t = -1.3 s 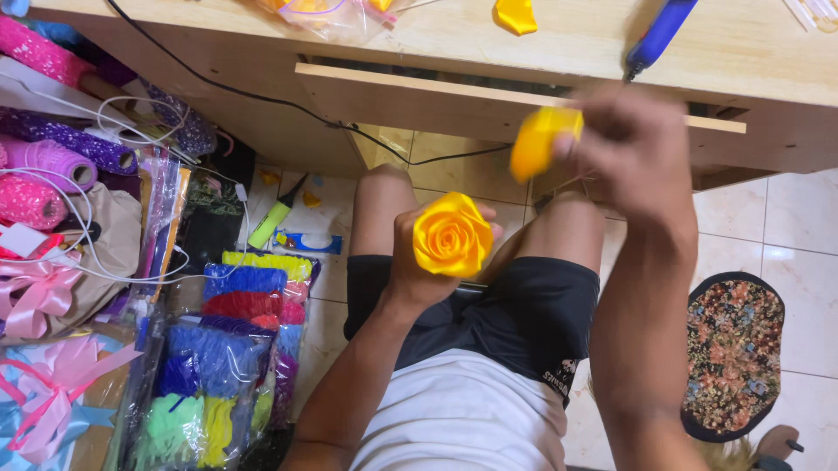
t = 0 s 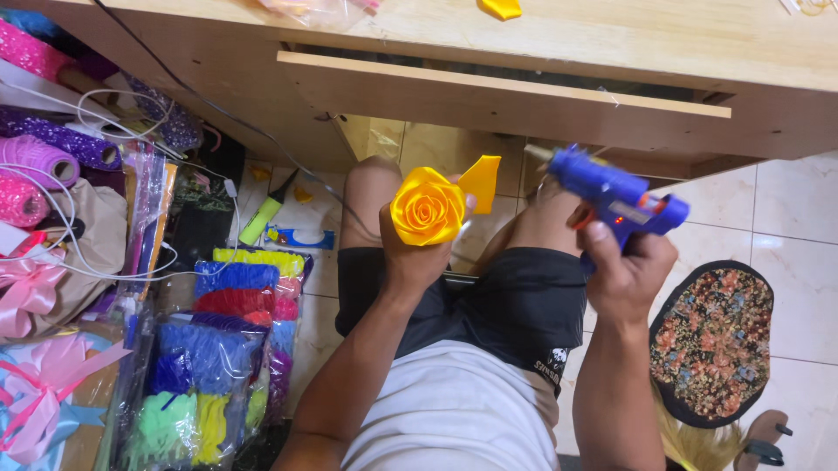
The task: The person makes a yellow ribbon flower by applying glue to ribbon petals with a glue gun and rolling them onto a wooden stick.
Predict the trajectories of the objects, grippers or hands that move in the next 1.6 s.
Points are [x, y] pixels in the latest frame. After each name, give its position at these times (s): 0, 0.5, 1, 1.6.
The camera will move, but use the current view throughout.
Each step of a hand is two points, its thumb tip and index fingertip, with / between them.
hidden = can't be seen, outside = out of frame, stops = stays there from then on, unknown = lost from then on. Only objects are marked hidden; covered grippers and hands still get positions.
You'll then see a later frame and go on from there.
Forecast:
yellow ribbon rose: [427, 208] [429, 214] [417, 209] [432, 228]
yellow ribbon petal: [481, 182] [483, 186] [471, 176] [502, 206]
blue glue gun: [615, 199] [586, 210] [565, 237] [630, 171]
left hand: [471, 208]/[453, 185] [472, 214]/[457, 191] [463, 203]/[445, 183] [488, 228]/[476, 208]
right hand: [591, 218]/[583, 222] [563, 231]/[561, 238] [558, 264]/[563, 273] [601, 184]/[617, 199]

